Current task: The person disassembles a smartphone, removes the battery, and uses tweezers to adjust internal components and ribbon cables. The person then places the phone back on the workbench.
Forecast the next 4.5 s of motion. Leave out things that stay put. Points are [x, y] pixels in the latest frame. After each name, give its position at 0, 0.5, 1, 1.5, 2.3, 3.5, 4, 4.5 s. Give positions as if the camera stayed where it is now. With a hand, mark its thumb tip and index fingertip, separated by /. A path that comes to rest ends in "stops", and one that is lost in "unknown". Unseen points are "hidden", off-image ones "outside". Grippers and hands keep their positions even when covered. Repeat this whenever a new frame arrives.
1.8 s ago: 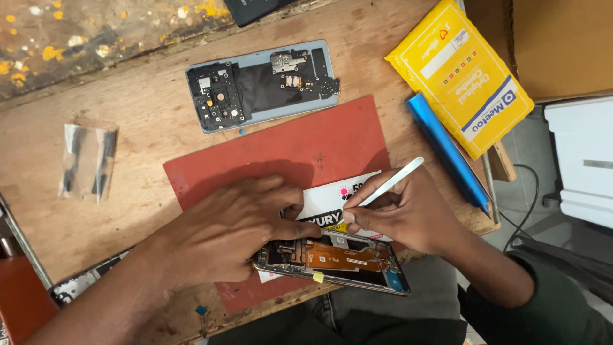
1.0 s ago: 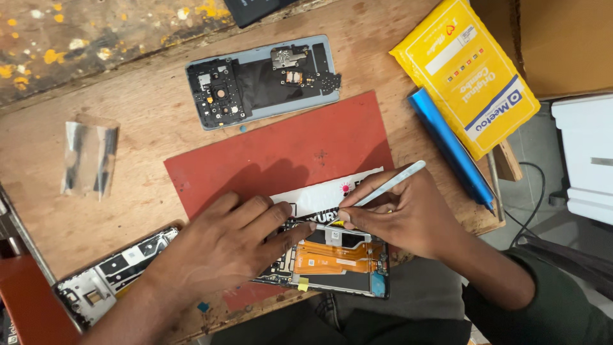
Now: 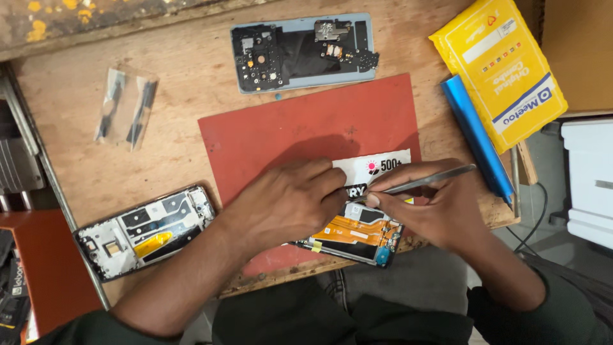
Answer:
open smartphone with orange ribbon cables: [337, 228] [322, 233] [326, 236] [322, 234] [322, 235] [327, 232] stops
metal tweezers: [410, 185] [374, 221] [375, 213] [372, 218] [377, 215] [370, 226] [373, 229] [381, 233]
left hand: [328, 207]/[331, 198] [326, 205]/[325, 201] [317, 207]/[323, 206] [328, 206]/[321, 204] [337, 208]/[322, 208] [338, 214]/[333, 207] [329, 206]/[336, 204] [343, 210]/[335, 203]
right hand: [376, 203]/[377, 193] [358, 219]/[362, 201] [358, 211]/[362, 201] [361, 211]/[366, 205] [373, 217]/[377, 207] [359, 213]/[363, 204] [362, 214]/[362, 202] [375, 219]/[374, 209]

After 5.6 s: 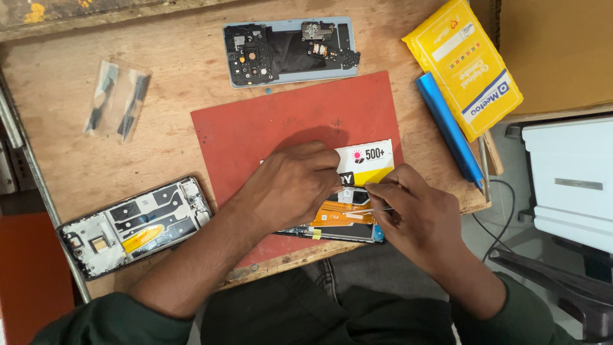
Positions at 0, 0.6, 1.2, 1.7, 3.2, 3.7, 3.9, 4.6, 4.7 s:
metal tweezers: [374, 210] [364, 191] [346, 191] [345, 193] [432, 177] [424, 177] [421, 176] [423, 173] [424, 172]
left hand: [339, 195]/[323, 189] [326, 181]/[320, 176] [323, 179]/[313, 182] [321, 179]/[317, 179] [337, 177]/[330, 177] [334, 181]/[328, 179] stops
right hand: [371, 202]/[373, 189] [366, 188]/[363, 171] [344, 183]/[344, 173] [344, 186]/[343, 173] [392, 186]/[394, 174] [377, 180]/[379, 172] stops

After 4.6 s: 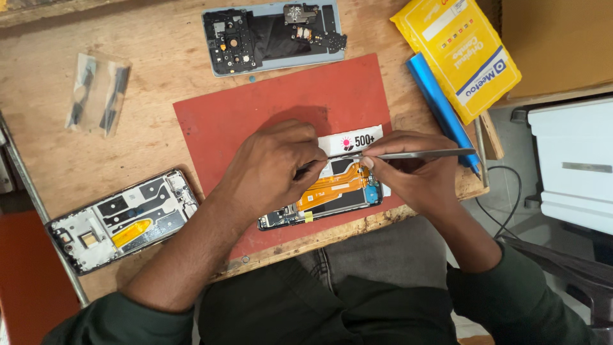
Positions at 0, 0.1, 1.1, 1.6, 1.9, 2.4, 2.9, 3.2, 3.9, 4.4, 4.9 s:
metal tweezers: [412, 154] [413, 154] [425, 168] [422, 169] [425, 167] [424, 167] [424, 171] [424, 169] [417, 167] [419, 159] [411, 163]
right hand: [364, 161]/[366, 152] [364, 160]/[367, 152] [376, 166]/[381, 156] [374, 164]/[380, 157] [377, 162]/[383, 154] [374, 163]/[381, 155] [371, 161]/[380, 155] [373, 161]/[381, 155] [365, 163]/[371, 156] [365, 162]/[371, 157] [361, 164]/[366, 158]

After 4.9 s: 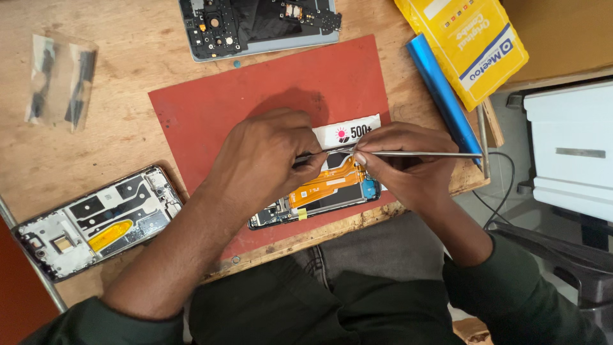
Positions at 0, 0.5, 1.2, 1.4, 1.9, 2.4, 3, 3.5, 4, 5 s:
metal tweezers: [412, 153] [403, 170] [474, 160] [383, 163] [344, 165] [340, 167] [347, 151] [347, 151] [330, 156] [349, 150]
right hand: [358, 155]/[363, 148] [353, 161]/[360, 154] [411, 146]/[399, 149] [362, 155]/[354, 137] [349, 158]/[341, 143] [352, 167]/[340, 148] [354, 159]/[346, 142] [351, 159]/[348, 146] [357, 161]/[352, 154] [360, 159]/[349, 139]

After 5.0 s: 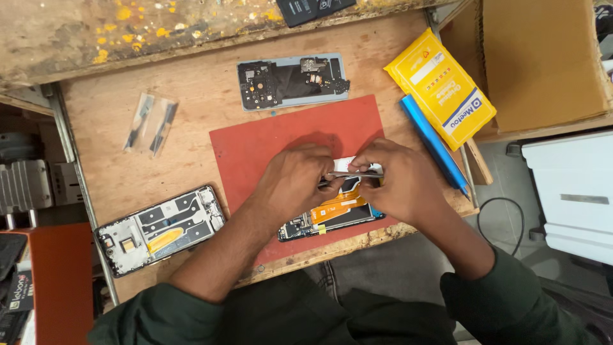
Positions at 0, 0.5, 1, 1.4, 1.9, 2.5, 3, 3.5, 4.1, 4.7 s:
metal tweezers: [356, 174] [402, 151] [345, 179] [346, 173] [347, 173] [344, 176] [345, 176] [343, 177] [378, 183] [383, 181]
left hand: [338, 183]/[324, 179] [338, 183]/[319, 181] [335, 185]/[319, 178] [336, 182]/[321, 178] [335, 180]/[320, 175] [333, 188]/[324, 175] [335, 187]/[327, 177] [318, 187]/[317, 179] [318, 181]/[316, 175] [315, 184]/[317, 183]
right hand: [365, 182]/[356, 166] [381, 163]/[380, 155] [353, 184]/[352, 171] [361, 183]/[351, 171] [361, 183]/[353, 169] [363, 184]/[355, 171] [363, 186]/[355, 171] [360, 187]/[355, 171] [362, 213]/[369, 159] [374, 223]/[372, 172]

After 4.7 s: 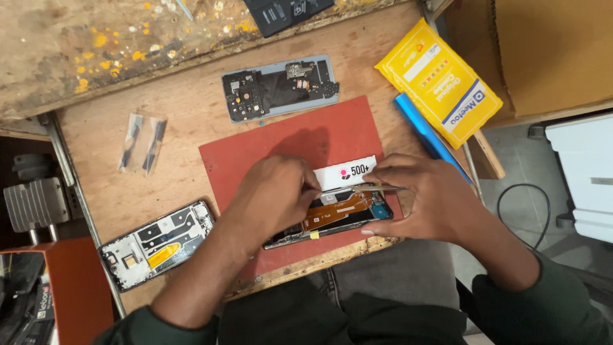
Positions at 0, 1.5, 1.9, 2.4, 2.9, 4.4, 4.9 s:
metal tweezers: [381, 188] [371, 142] [353, 172] [349, 177] [352, 178] [358, 175] [362, 171]
left hand: [310, 192]/[313, 192] [271, 222]/[283, 200] [269, 221]/[283, 199] [266, 222]/[283, 200] [267, 228]/[282, 210] [267, 232]/[296, 202] [268, 231]/[299, 201]
right hand: [371, 232]/[370, 178] [346, 170]/[347, 168] [324, 193]/[319, 185] [324, 196]/[318, 188] [325, 196]/[324, 189] [333, 195]/[328, 187] [336, 195]/[333, 186]

